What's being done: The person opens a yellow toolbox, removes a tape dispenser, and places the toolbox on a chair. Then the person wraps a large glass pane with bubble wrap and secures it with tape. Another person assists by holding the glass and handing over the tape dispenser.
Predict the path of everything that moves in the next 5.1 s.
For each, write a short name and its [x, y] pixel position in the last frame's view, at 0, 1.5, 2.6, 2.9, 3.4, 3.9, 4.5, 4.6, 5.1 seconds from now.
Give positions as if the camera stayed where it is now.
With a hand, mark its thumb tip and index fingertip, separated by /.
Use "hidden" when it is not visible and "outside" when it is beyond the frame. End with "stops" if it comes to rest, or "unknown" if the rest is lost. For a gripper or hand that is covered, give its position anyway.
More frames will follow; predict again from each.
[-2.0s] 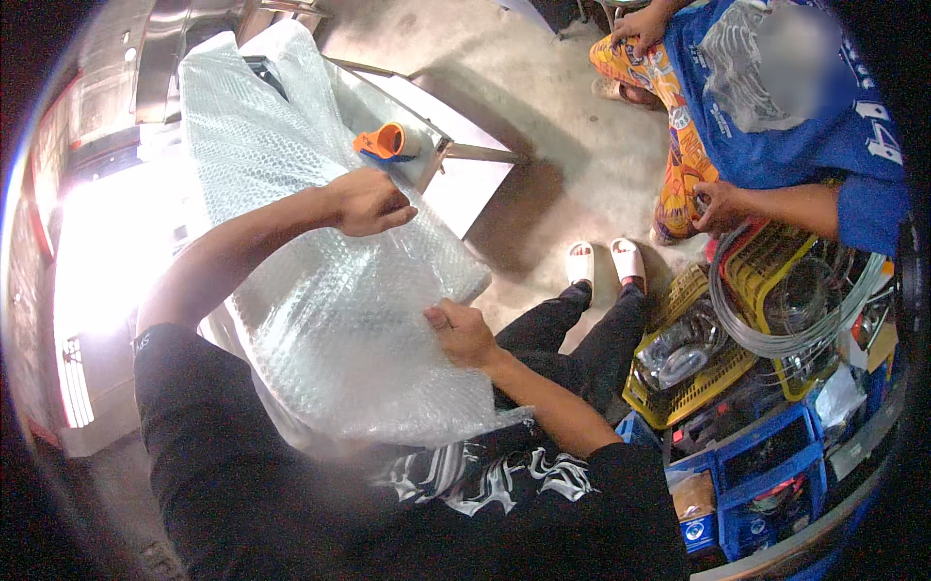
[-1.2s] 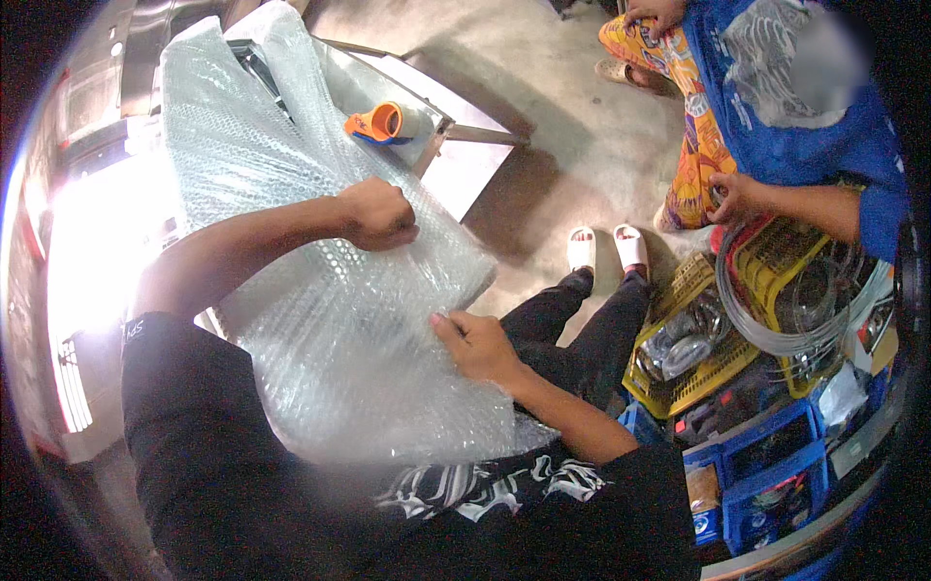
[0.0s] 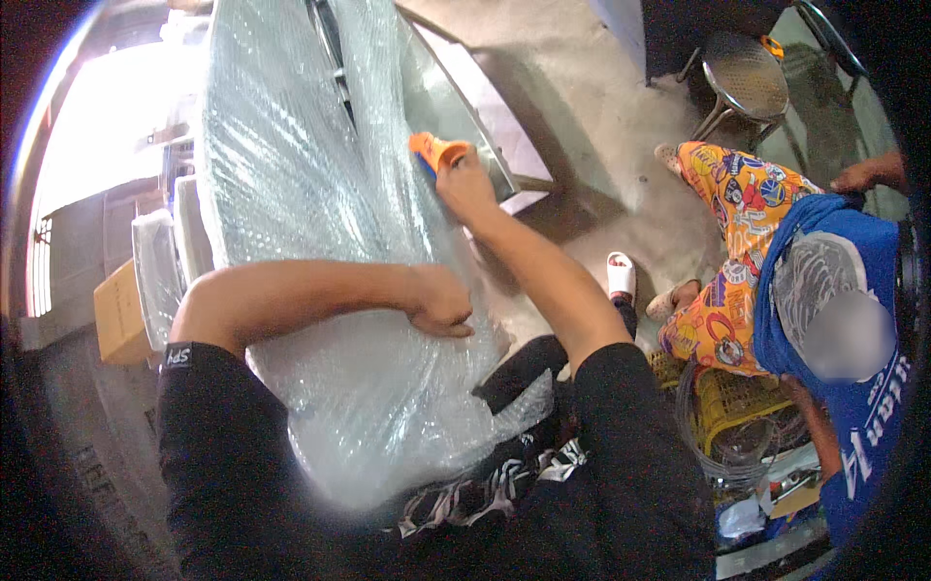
orange and blue tape dispenser: [438, 154] [486, 319] [406, 307] [400, 309] [433, 299] [498, 285] [500, 292] [517, 292] [536, 248]
large bubble wrap sheet: [342, 240] [360, 262] [346, 221] [341, 231] [340, 234] [344, 234] [352, 261] [351, 263] [350, 247]
left hand: [471, 334]/[436, 317] [445, 266]/[414, 249] [416, 284]/[408, 269] [410, 289]/[409, 272] [423, 285]/[407, 276] [419, 285]/[401, 278] [451, 359]/[448, 313] [451, 358]/[446, 311] [452, 352]/[444, 306]
right hand: [450, 179]/[454, 172] [448, 357]/[477, 334] [404, 320]/[427, 313] [393, 323]/[430, 314] [432, 315]/[467, 303] [494, 302]/[521, 297] [494, 304]/[517, 298] [504, 303]/[529, 294] [533, 276]/[531, 261]

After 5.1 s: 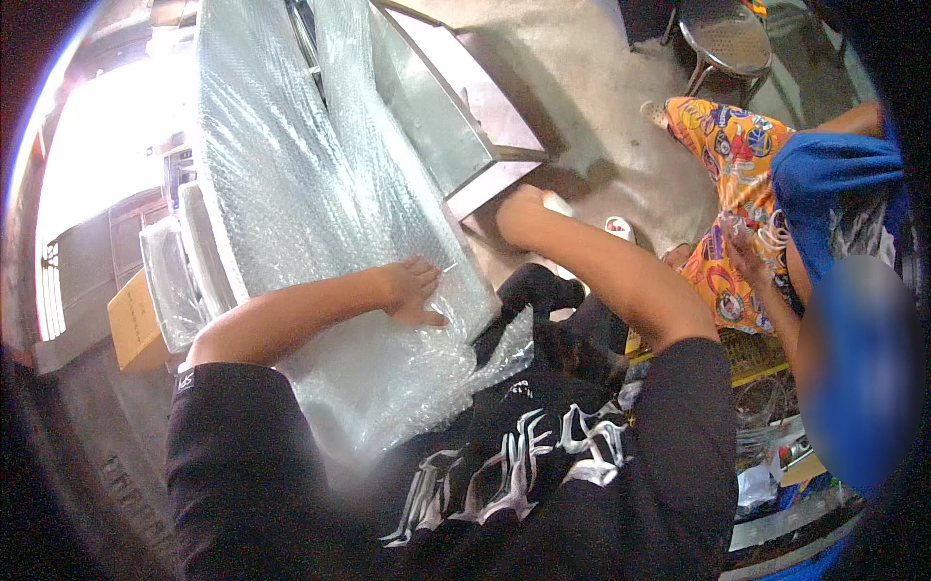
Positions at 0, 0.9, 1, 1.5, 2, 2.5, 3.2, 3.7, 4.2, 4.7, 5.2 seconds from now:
orange and blue tape dispenser: [508, 201] [527, 96] [489, 51] outside outside outside outside outside hidden hidden hidden
large bubble wrap sheet: [335, 225] [368, 132] [368, 132] [368, 132] [368, 132] [368, 132] [221, 2] outside outside outside [276, 46]
left hand: [443, 322]/[433, 277] [554, 137]/[542, 157] [545, 95]/[542, 115] [526, 38]/[532, 48] outside outside outside outside [151, 3]/[152, 19] outside outside
right hand: [520, 239]/[517, 225] [576, 109]/[605, 120] [552, 67]/[580, 78] outside outside outside outside outside [196, 5]/[192, 20] outside/[182, 1] outside

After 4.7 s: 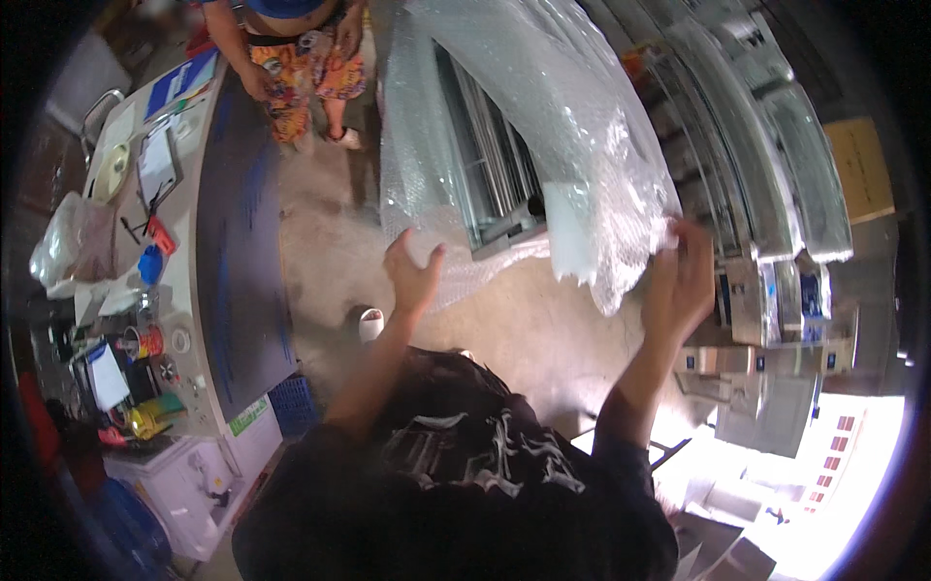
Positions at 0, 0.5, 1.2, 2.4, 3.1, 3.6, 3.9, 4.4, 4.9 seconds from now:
large bubble wrap sheet: [531, 138] [528, 159] [527, 161] [528, 151] [530, 152] [536, 137] [532, 137] [554, 153] [560, 151]
left hand: [440, 254]/[406, 237] [396, 281]/[405, 285] [392, 275]/[396, 284] [410, 267]/[402, 272] [409, 250]/[408, 269] [443, 243]/[439, 266] [446, 240]/[445, 265] [479, 243]/[475, 268] [501, 243]/[497, 268]
right hand: [654, 246]/[668, 220] [478, 303]/[486, 291] [477, 296]/[468, 306] [467, 275]/[465, 267] [445, 233]/[456, 213] [452, 200]/[454, 193] [449, 178]/[451, 179] [496, 269]/[507, 267] [488, 267]/[505, 262]

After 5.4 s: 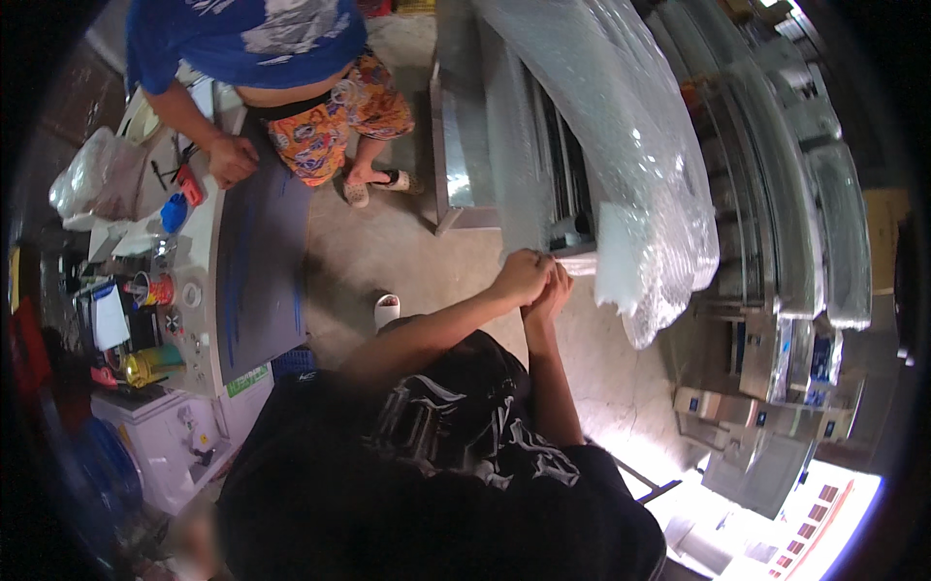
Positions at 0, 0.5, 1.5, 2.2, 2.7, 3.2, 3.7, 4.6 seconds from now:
orange and blue tape dispenser: hidden hidden [480, 576] [480, 576] [494, 571] [483, 302] [512, 285] [543, 280]
large bubble wrap sheet: [599, 153] [602, 149] [622, 163] [643, 225] [629, 197] [622, 163] [621, 133] [621, 159]
left hand: [555, 260]/[543, 274] [520, 271]/[554, 271] [523, 251]/[527, 251] [530, 226]/[533, 225] [528, 240]/[534, 241] [536, 254]/[538, 252] [548, 266]/[551, 265] [521, 248]/[530, 247]
right hand: [525, 272]/[537, 262] [542, 267]/[538, 266] [521, 265]/[522, 262] [516, 523]/[513, 525] [485, 562]/[487, 567] [461, 305]/[475, 318] [497, 276]/[503, 295] [532, 298]/[554, 287]

